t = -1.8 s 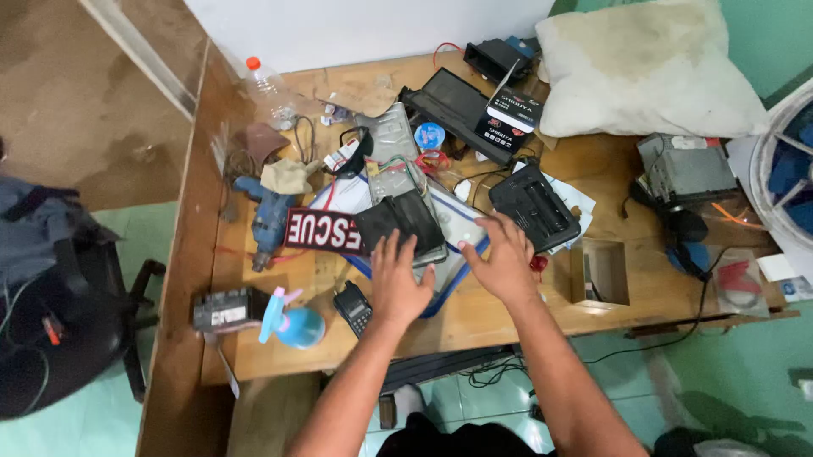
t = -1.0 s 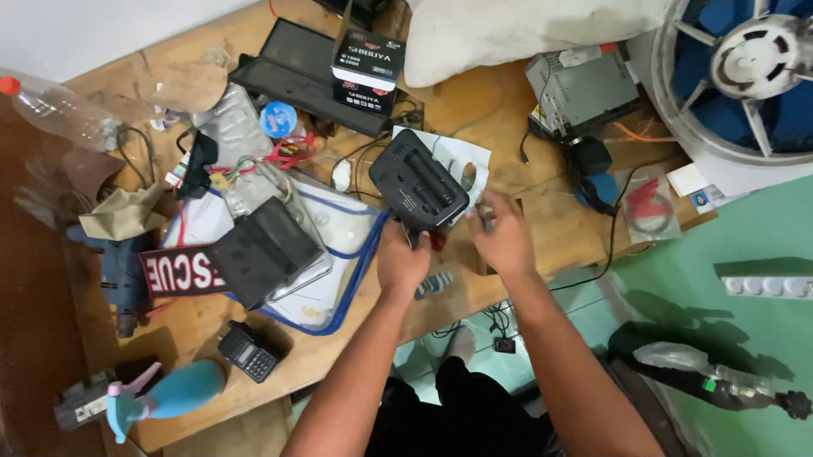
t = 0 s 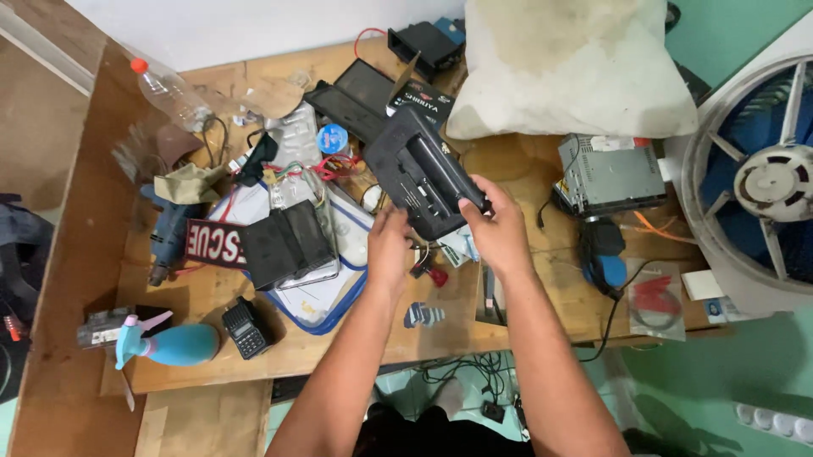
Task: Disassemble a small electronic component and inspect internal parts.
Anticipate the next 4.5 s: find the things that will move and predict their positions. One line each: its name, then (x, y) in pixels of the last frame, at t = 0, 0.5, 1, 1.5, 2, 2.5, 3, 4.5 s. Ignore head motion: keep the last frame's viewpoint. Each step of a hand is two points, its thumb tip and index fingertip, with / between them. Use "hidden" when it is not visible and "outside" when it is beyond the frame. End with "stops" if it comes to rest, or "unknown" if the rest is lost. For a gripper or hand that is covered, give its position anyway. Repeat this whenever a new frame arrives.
black plastic radio casing: (423, 173) (364, 225) (297, 269) (167, 361) outside outside outside outside
small yellow and blue transformer with wires: hidden (327, 191) (275, 230) (113, 402) outside outside outside outside
left hand: (400, 210)/(404, 201) (280, 234)/(343, 195) (224, 278)/(274, 232) (150, 401)/(128, 381) outside outside outside outside
right hand: (462, 202)/(469, 179) (417, 255)/(413, 241) (333, 307)/(330, 266) (207, 365)/(203, 348) outside outside outside outside

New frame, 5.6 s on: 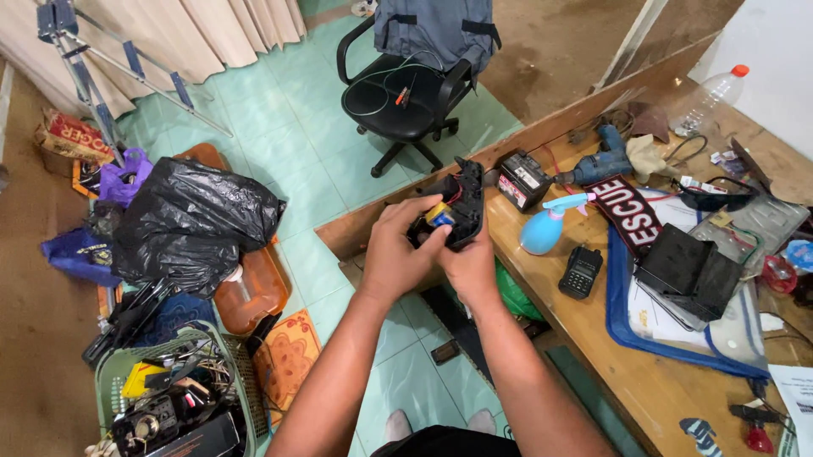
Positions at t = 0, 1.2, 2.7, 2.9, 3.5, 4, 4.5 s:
black plastic radio casing: (457, 207) (441, 208) (457, 213) (463, 212) (460, 234) (464, 228) (459, 215)
small yellow and blue transformer with wires: (440, 217) (433, 240) (418, 226) (422, 221) (389, 216) (392, 221) (404, 207)
left hand: (445, 231)/(437, 199) (437, 259)/(437, 224) (430, 238)/(410, 210) (430, 232)/(419, 202) (417, 209)/(412, 215) (420, 208)/(410, 211) (436, 187)/(441, 188)
right hand: (429, 235)/(452, 199) (425, 252)/(484, 187) (428, 238)/(486, 187) (432, 240)/(487, 186) (481, 244)/(479, 212) (472, 243)/(479, 208) (455, 256)/(484, 204)

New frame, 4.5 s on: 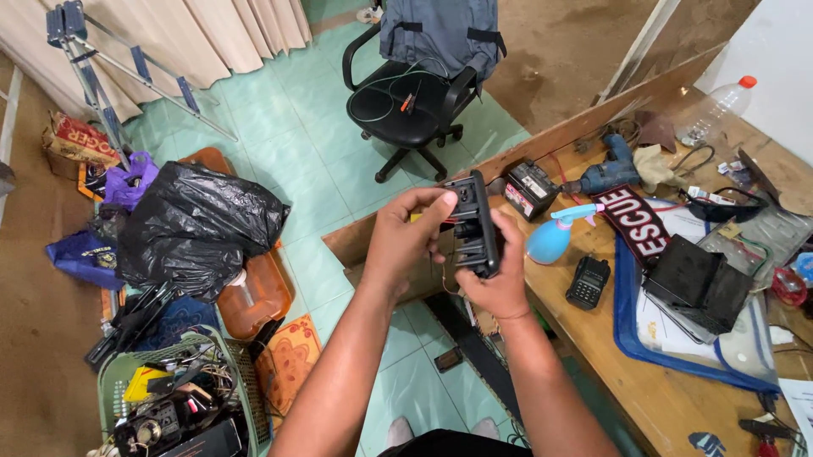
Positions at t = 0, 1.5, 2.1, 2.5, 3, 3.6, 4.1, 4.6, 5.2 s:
black plastic radio casing: (471, 225) (512, 210) (489, 213) (482, 206) (374, 203) (163, 256) (62, 302) (16, 337) (19, 379)
small yellow and blue transformer with wires: (417, 217) (407, 231) (385, 219) (345, 216) (192, 269) outside outside outside outside
left hand: (450, 198)/(453, 199) (420, 204)/(428, 208) (371, 213)/(384, 193) (338, 212)/(345, 200) (179, 265)/(189, 257) outside outside outside outside
right hand: (465, 265)/(496, 214) (513, 228)/(551, 177) (541, 206)/(544, 171) (542, 193)/(524, 174) (415, 178)/(393, 165) (157, 226)/(132, 226) (33, 265)/(5, 272) outside outside

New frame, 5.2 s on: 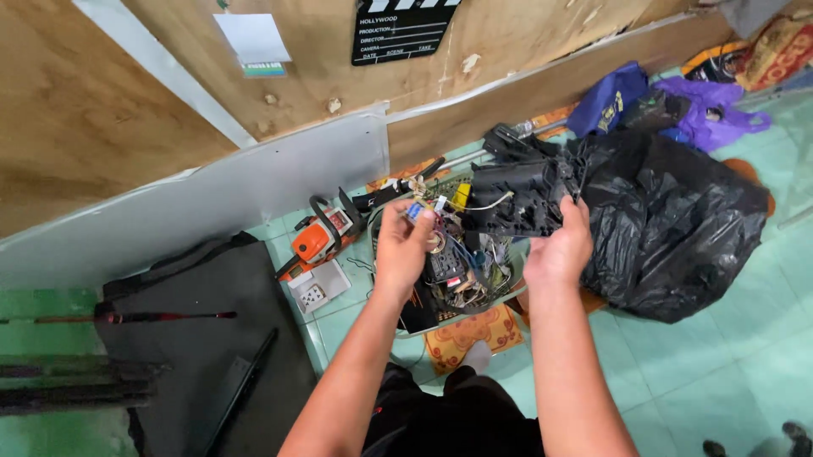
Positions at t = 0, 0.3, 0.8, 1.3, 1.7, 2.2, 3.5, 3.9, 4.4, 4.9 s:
black plastic radio casing: (521, 198) (520, 224) (485, 249) (477, 242) (483, 222) stops
small yellow and blue transformer with wires: (415, 212) (435, 218) (450, 229) (464, 238) (468, 238) (473, 229) outside outside outside outside
left hand: (429, 214)/(421, 207) (445, 223)/(437, 214) (460, 232)/(450, 225) (471, 242)/(462, 233) (478, 239)/(470, 232) (477, 233)/(474, 223) outside outside outside outside
right hand: (567, 199)/(569, 181) (551, 242)/(550, 228) (494, 263)/(498, 256) (485, 253)/(487, 253) (481, 242)/(475, 243) (479, 248)/(480, 243) outside outside outside outside

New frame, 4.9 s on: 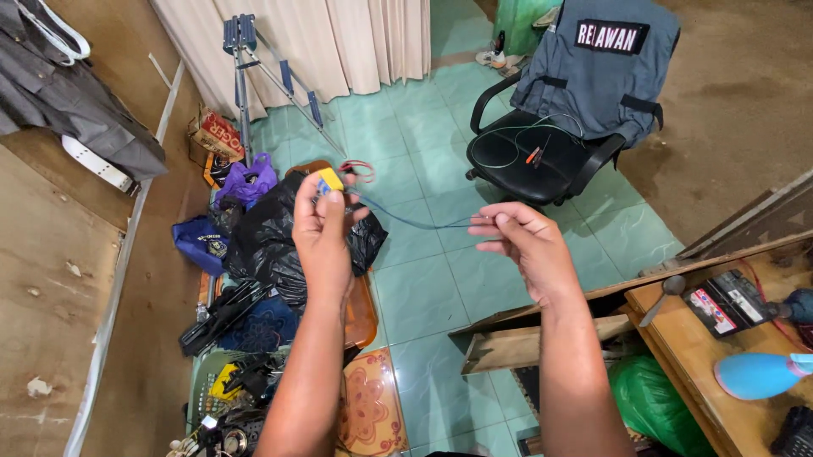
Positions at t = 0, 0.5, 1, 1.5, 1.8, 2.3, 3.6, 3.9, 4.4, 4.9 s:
small yellow and blue transformer with wires: (329, 182) (430, 235) (421, 227) (445, 258) (442, 258) (385, 221) (407, 182) (431, 157) (432, 118) (440, 104)
left hand: (335, 194)/(330, 173) (417, 231)/(440, 217) (428, 228)/(432, 214) (467, 266)/(462, 237) (470, 271)/(446, 229) (397, 215)/(384, 201) (421, 186)/(409, 167) (441, 160)/(433, 145) (431, 107)/(434, 115) (441, 99)/(445, 108)
right hand: (501, 216)/(484, 211) (496, 236)/(476, 231) (503, 264)/(506, 254) (474, 255)/(448, 250) (459, 262)/(460, 266) (477, 247)/(469, 247) (470, 197)/(468, 214) (455, 176)/(451, 172) (487, 126)/(489, 117) (498, 89)/(500, 86)

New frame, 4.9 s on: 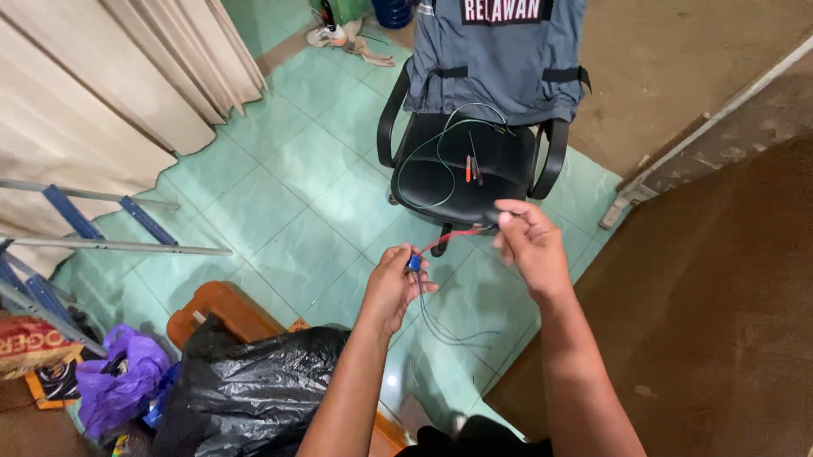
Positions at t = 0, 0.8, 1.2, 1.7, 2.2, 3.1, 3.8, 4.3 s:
small yellow and blue transformer with wires: (414, 261) (220, 262) outside outside outside outside outside outside
left hand: (405, 246)/(415, 254) (231, 262)/(199, 260) outside outside outside outside outside outside
right hand: (503, 218)/(497, 207) (230, 252)/(223, 247) (169, 453)/(155, 455) outside outside outside outside outside

